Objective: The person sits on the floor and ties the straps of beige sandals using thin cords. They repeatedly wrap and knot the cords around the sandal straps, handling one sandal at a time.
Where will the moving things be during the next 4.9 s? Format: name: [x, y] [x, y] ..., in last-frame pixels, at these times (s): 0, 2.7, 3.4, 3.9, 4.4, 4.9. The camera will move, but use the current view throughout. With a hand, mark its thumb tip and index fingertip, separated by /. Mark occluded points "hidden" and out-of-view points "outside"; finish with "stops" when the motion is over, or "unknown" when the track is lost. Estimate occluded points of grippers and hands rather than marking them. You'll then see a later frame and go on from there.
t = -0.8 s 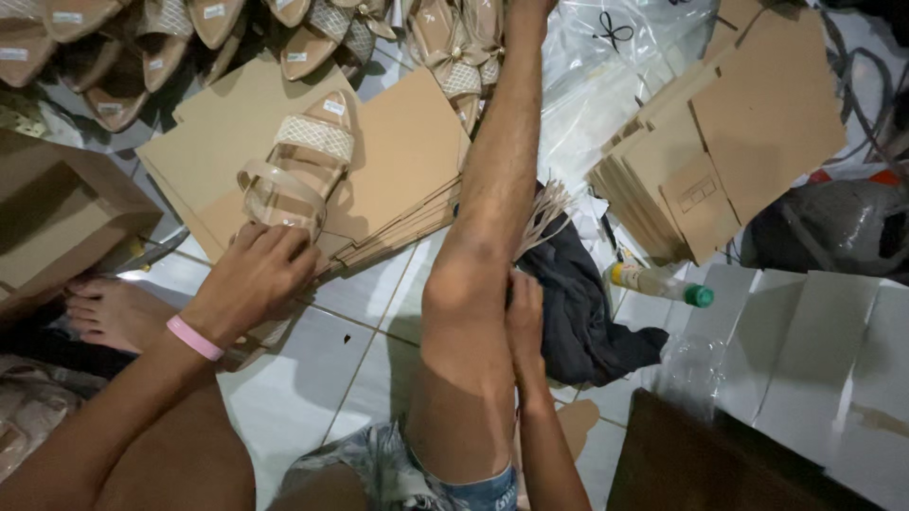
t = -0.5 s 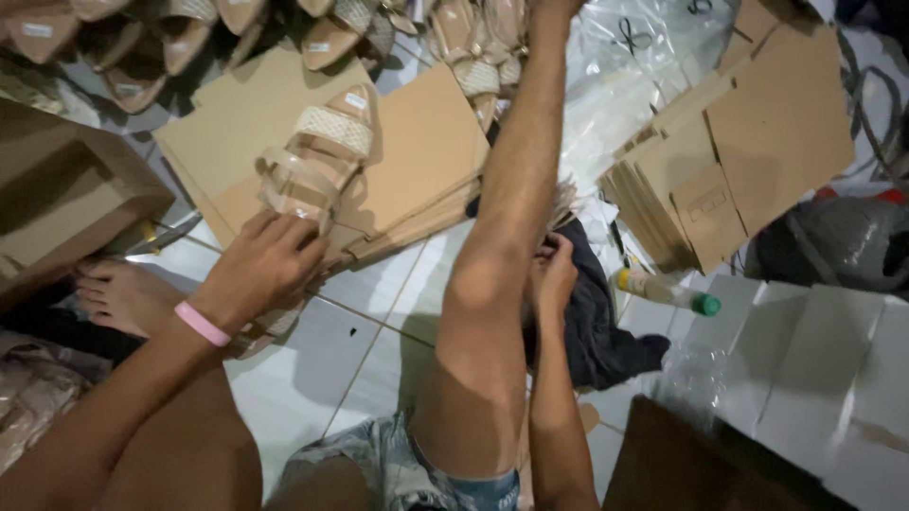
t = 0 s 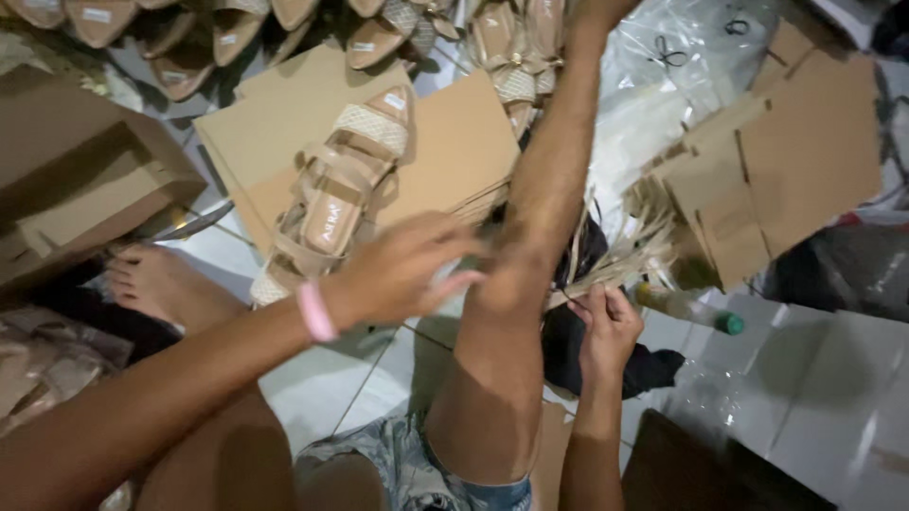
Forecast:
beige sandal with woven strap: [349, 173] [349, 173] [351, 219] [362, 233] [356, 172] [339, 252]
beige sandal with woven strap: [284, 273] [284, 273] [349, 346] [328, 340] stops
bundle of thin beige cords: [618, 263] [623, 265] [579, 222] stops
thin beige cord: hidden hidden [404, 324] [406, 314] [501, 290] [514, 217]
left hand: [471, 285]/[474, 251] outside [332, 270]/[326, 259] [346, 283]/[337, 203] [322, 202]/[326, 149] [326, 234]/[348, 204]
right hand: [599, 287]/[591, 284] outside [400, 335]/[401, 329] [415, 310]/[418, 303] [519, 259]/[509, 258] [520, 213]/[513, 214]

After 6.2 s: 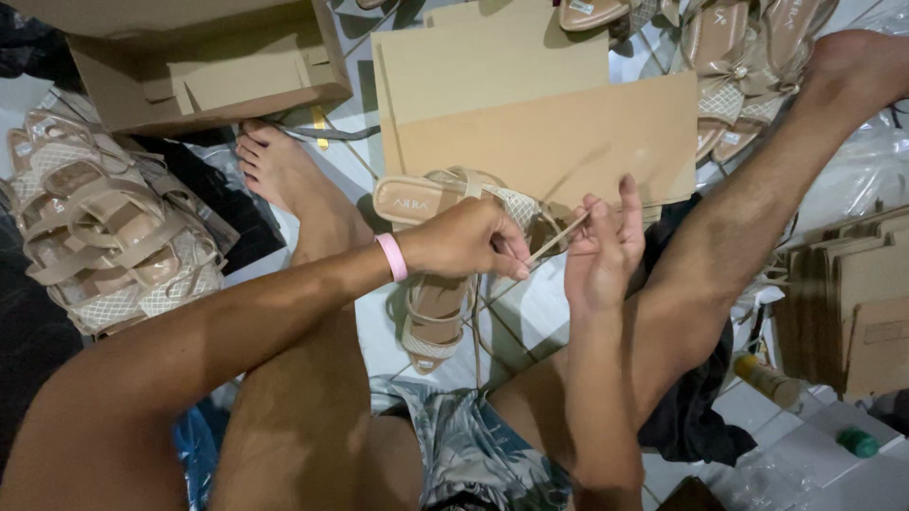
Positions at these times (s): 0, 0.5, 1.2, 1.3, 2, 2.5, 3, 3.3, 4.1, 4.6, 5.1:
beige sandal with woven strap: [462, 202] [462, 202] [462, 202] [462, 202] [462, 202] [462, 202] [462, 202] [462, 202] [462, 202] [462, 202] [456, 225]
thin beige cord: [560, 237] [604, 237] [615, 244] [614, 238] [551, 227] [551, 170] [559, 159] [596, 222] [568, 171] [606, 146] [600, 143]
left hand: [520, 276]/[521, 263] [488, 286]/[491, 272] [473, 276]/[472, 267] [480, 271]/[476, 260] [498, 202]/[510, 183] [487, 70]/[509, 62] [493, 68]/[515, 22] [537, 240]/[537, 238] [521, 252]/[522, 234] [523, 250]/[501, 216] [512, 233]/[515, 229]
right hand: [599, 207]/[625, 177] [694, 209]/[704, 191] [788, 148]/[785, 126] [790, 145]/[782, 122] [579, 245]/[578, 214] [568, 292]/[559, 285] [566, 304]/[569, 298] [567, 265]/[573, 256] [579, 220]/[578, 217] [541, 201]/[548, 186] [535, 219]/[543, 200]

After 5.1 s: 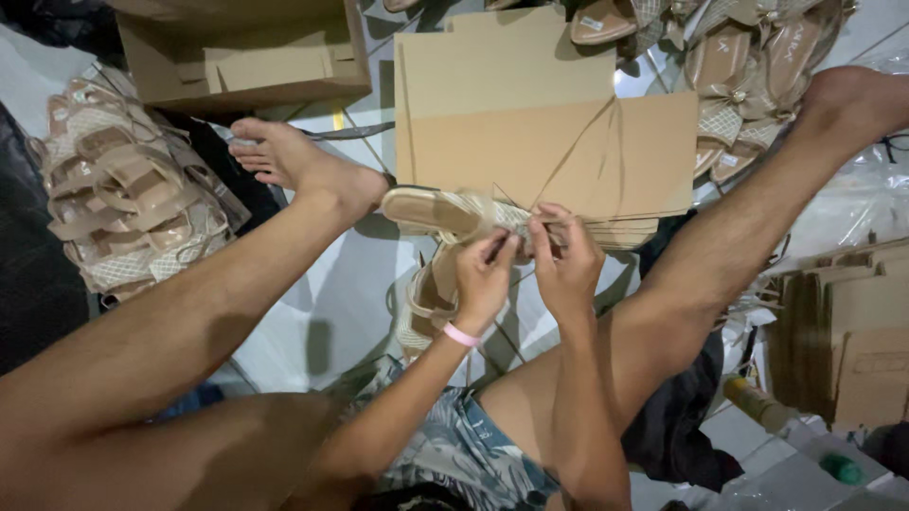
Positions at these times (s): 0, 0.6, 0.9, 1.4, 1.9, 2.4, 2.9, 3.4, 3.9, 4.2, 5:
beige sandal with woven strap: [457, 216] [465, 225] [466, 226] [467, 223] [464, 227] [468, 225] [471, 224] [474, 222] [474, 225] [478, 233] [479, 238]
thin beige cord: [604, 156] [607, 171] [602, 175] [603, 173] [602, 174] [603, 170] [597, 168] [601, 173] [598, 178] stops
left hand: [513, 237]/[516, 234] [519, 252]/[526, 244] [508, 247]/[520, 250] [516, 248]/[519, 253] [511, 252]/[520, 248] [517, 246]/[525, 253] [523, 248]/[521, 258] [528, 245]/[532, 241] [527, 252]/[521, 266] [528, 259]/[521, 270] [527, 260]/[526, 264]
right hand: [536, 223]/[544, 206] [537, 229]/[543, 220] [537, 234]/[540, 223] [535, 230]/[542, 217] [537, 230]/[544, 220] [537, 234]/[543, 219] [538, 232]/[540, 224] [542, 236]/[548, 226] [543, 243]/[545, 239] [542, 251]/[543, 246] [541, 254]/[541, 250]

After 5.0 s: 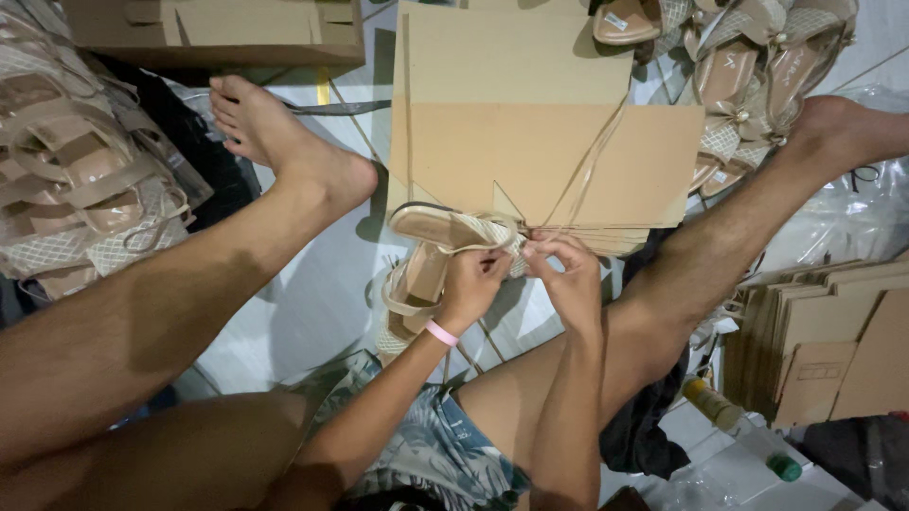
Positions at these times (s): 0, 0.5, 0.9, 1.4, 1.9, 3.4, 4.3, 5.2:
beige sandal with woven strap: [466, 231] [462, 242] [462, 256] [455, 256] [448, 261] [435, 268] stops
thin beige cord: [587, 177] [586, 183] [570, 188] [571, 186] [570, 194] [554, 206] stops
left hand: [511, 257]/[509, 260] [507, 261]/[503, 269] [503, 278]/[504, 280] [494, 278]/[499, 286] [493, 286]/[493, 280] [471, 303]/[476, 297] [475, 300]/[479, 298] [477, 302]/[482, 302]
right hand: [527, 252]/[527, 248] [520, 254]/[523, 247] [521, 268]/[526, 262] [512, 282]/[517, 278] [508, 276]/[513, 273] [493, 286]/[500, 286] stops

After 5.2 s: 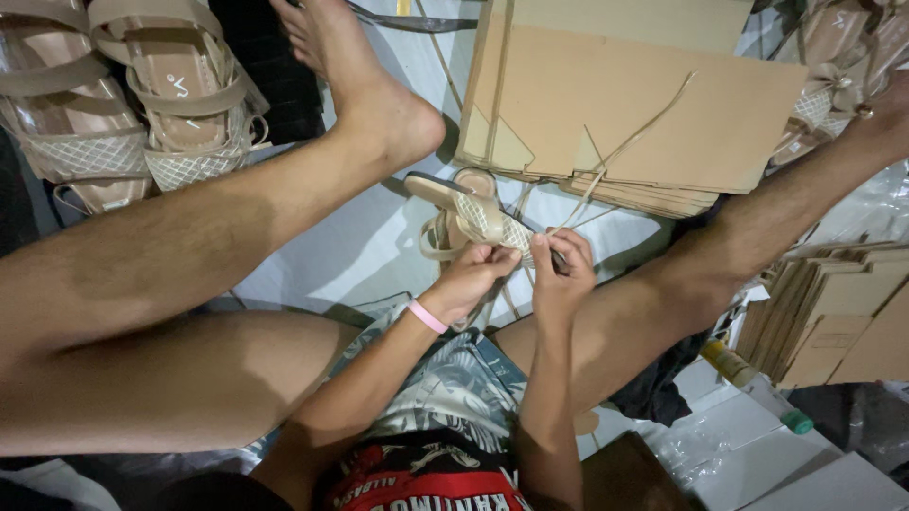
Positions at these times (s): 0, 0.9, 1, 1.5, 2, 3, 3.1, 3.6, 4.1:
beige sandal with woven strap: [476, 216] [480, 211] [482, 208] [486, 211] [491, 209] stops
left hand: [521, 252]/[526, 253] [531, 247]/[530, 256] [532, 244]/[533, 252] [543, 244]/[538, 255] [541, 244]/[551, 231] [550, 245]/[558, 235] [549, 240]/[558, 230] [544, 237]/[551, 229] [546, 239]/[549, 239]

